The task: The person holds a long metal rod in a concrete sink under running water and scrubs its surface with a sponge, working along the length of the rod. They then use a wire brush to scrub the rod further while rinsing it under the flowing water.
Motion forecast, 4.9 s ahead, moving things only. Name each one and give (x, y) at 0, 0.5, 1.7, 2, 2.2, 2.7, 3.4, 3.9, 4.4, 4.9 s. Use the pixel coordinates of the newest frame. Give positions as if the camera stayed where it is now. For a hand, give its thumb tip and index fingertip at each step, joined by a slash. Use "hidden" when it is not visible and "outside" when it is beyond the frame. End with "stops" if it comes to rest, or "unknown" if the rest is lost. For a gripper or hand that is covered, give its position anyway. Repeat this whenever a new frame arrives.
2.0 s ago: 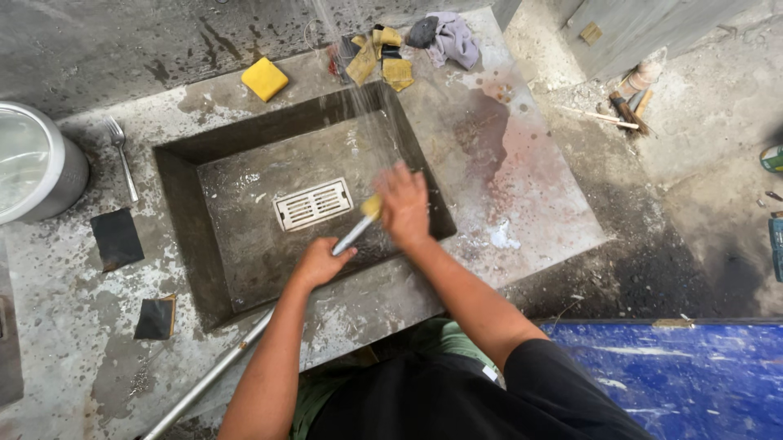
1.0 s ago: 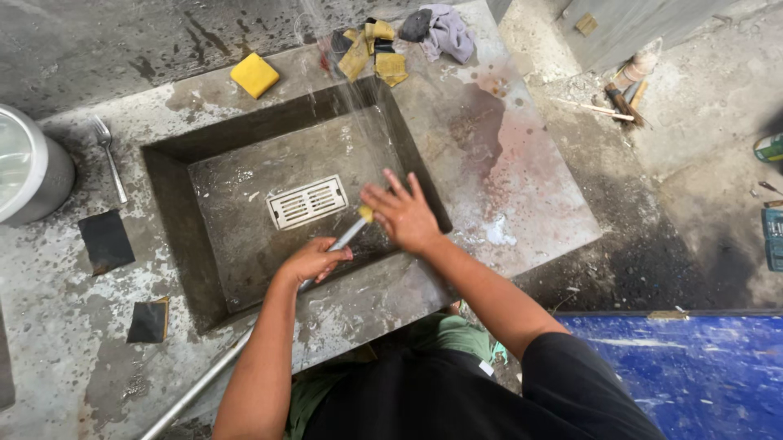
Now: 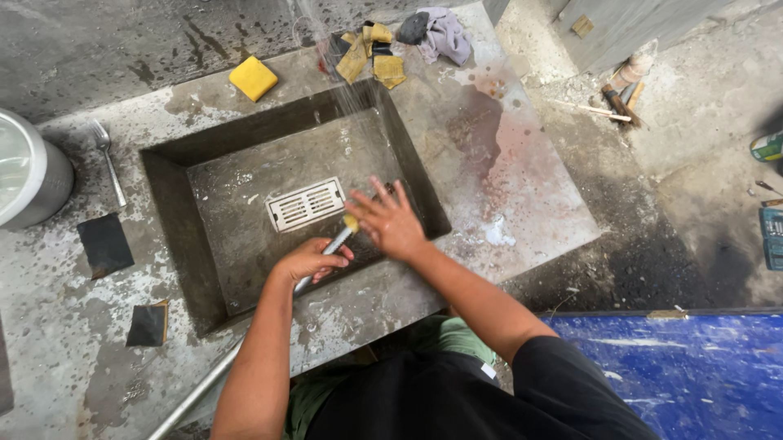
long silver metal rod: (301, 286) (301, 284) (301, 288) (299, 286) (297, 285) (262, 321) (285, 306) stops
small yellow-backed sandpaper piece: (352, 221) (373, 192) (369, 199) (365, 202) (363, 205) (354, 215) (346, 239) (352, 230) (378, 201) (388, 190)
left hand: (344, 264)/(348, 258) (343, 266)/(348, 257) (344, 270)/(351, 260) (342, 267)/(349, 256) (341, 265)/(349, 253) (321, 267)/(305, 271) (342, 254)/(327, 257) stops
right hand: (370, 218)/(353, 196) (374, 204)/(363, 181) (374, 206)/(365, 185) (373, 212)/(361, 188) (377, 209)/(369, 184) (355, 229)/(353, 199) (358, 271)/(343, 236) (360, 260)/(353, 215) (372, 240)/(375, 198) (374, 227)/(384, 185)

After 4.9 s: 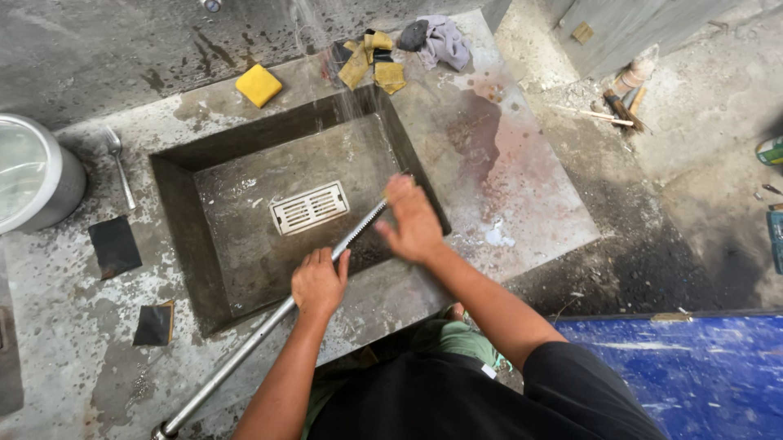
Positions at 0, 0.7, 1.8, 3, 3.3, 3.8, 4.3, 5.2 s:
long silver metal rod: (289, 304) (289, 304) (288, 304) (288, 304) (287, 305) (286, 305) (288, 304) (312, 314)
small yellow-backed sandpaper piece: (389, 193) (382, 202) (384, 204) (396, 185) (397, 191) (399, 189) (375, 217) (415, 226)
left hand: (347, 251)/(330, 260) (346, 252)/(330, 261) (348, 252)/(330, 263) (344, 255)/(329, 257) (346, 256)/(329, 256) (347, 255)/(330, 254) (348, 256)/(330, 255) (376, 268)/(361, 264)
right hand: (376, 229)/(386, 188) (375, 229)/(379, 188) (372, 244)/(383, 201) (380, 213)/(396, 175) (384, 219)/(394, 182) (381, 216)/(400, 176) (366, 245)/(381, 197) (411, 247)/(427, 202)

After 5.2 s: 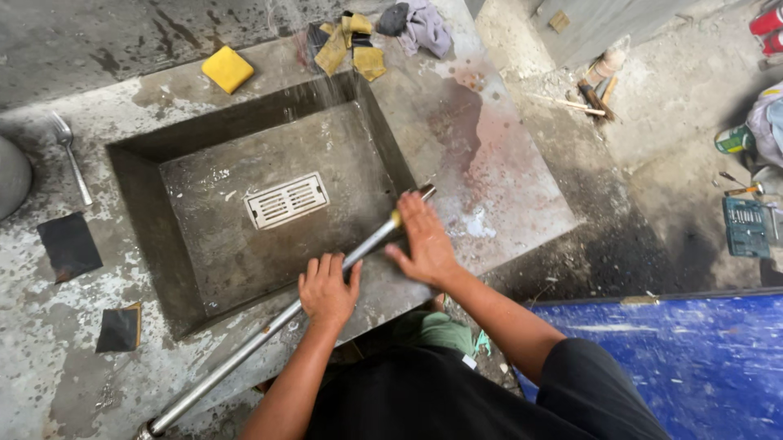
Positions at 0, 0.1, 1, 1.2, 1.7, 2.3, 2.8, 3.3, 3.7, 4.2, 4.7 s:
long silver metal rod: (292, 310) (293, 309) (294, 309) (298, 312) (299, 309) (303, 304) (271, 327) (275, 328) stops
small yellow-backed sandpaper piece: (396, 218) (396, 218) (411, 195) (392, 223) (423, 202) (429, 187) (378, 177) (376, 188) (372, 202) (383, 183) (378, 186)
left hand: (357, 262)/(341, 258) (358, 262)/(341, 257) (357, 263)/(340, 270) (360, 266)/(342, 268) (371, 251)/(354, 254) (371, 249)/(351, 255) (329, 258)/(311, 270) (334, 260)/(311, 272) stops
right hand: (393, 239)/(409, 193) (392, 240)/(404, 194) (395, 222)/(427, 180) (388, 249)/(406, 201) (392, 246)/(402, 199) (388, 231)/(405, 185) (350, 230)/(352, 187) (346, 241)/(348, 194) (345, 251)/(348, 199) (342, 233)/(351, 183) (342, 236)/(344, 186)

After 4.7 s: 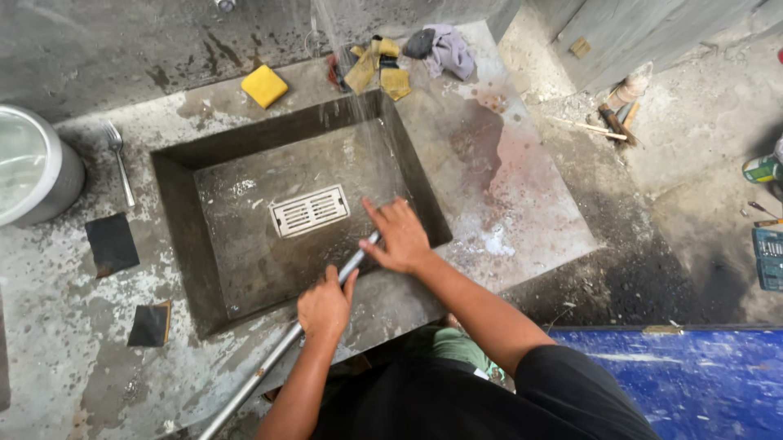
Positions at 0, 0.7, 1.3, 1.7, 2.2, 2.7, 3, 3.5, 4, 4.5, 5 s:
small yellow-backed sandpaper piece: (399, 200) hidden hidden hidden hidden (407, 190) (368, 229) (376, 221) (384, 213) (379, 222) (373, 230)
right hand: (362, 247)/(366, 199) (370, 237)/(378, 208) (358, 229)/(372, 211) (365, 233)/(365, 197) (362, 210)/(389, 217) (412, 177)/(405, 179) (371, 232)/(364, 214) (374, 238)/(386, 198) (370, 250)/(378, 204) (372, 247)/(390, 199) (373, 261)/(380, 213)

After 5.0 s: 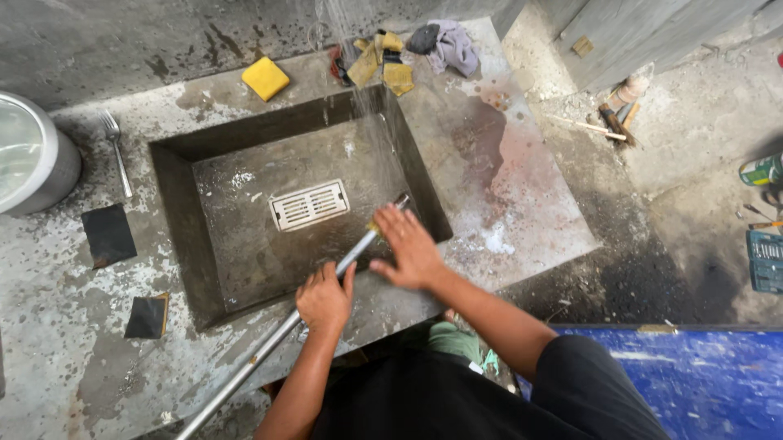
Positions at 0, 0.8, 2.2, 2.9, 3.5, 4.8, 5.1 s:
long silver metal rod: (292, 320) (290, 321) (275, 319) (293, 308) (294, 312) stops
small yellow-backed sandpaper piece: (373, 226) (396, 204) (368, 197) (378, 214) (386, 207) (391, 205) (397, 207)
left hand: (352, 265)/(333, 272) (353, 266)/(334, 274) (330, 265)/(311, 268) (359, 245)/(342, 254) (360, 248)/(341, 258) (364, 251)/(347, 261) (365, 251)/(348, 260)
right hand: (373, 257)/(380, 209) (379, 233)/(397, 195) (369, 187)/(367, 189) (368, 226)/(373, 206) (388, 215)/(386, 212) (398, 202)/(396, 219) (399, 205)/(392, 205)

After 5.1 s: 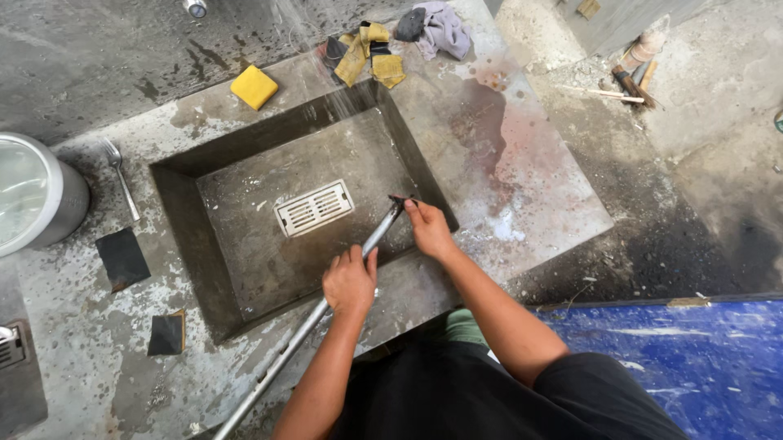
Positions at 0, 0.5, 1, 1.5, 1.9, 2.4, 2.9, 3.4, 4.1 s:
small yellow-backed sandpaper piece: (401, 202) (391, 210) hidden hidden hidden (409, 180) (387, 200) (377, 212) (384, 201)
right hand: (403, 199)/(397, 200) (398, 225)/(390, 204) (398, 236)/(381, 219) (394, 235)/(378, 216) (404, 223)/(395, 200) (398, 204)/(396, 181) (386, 224)/(372, 205) (384, 232)/(369, 209) (388, 225)/(377, 205)

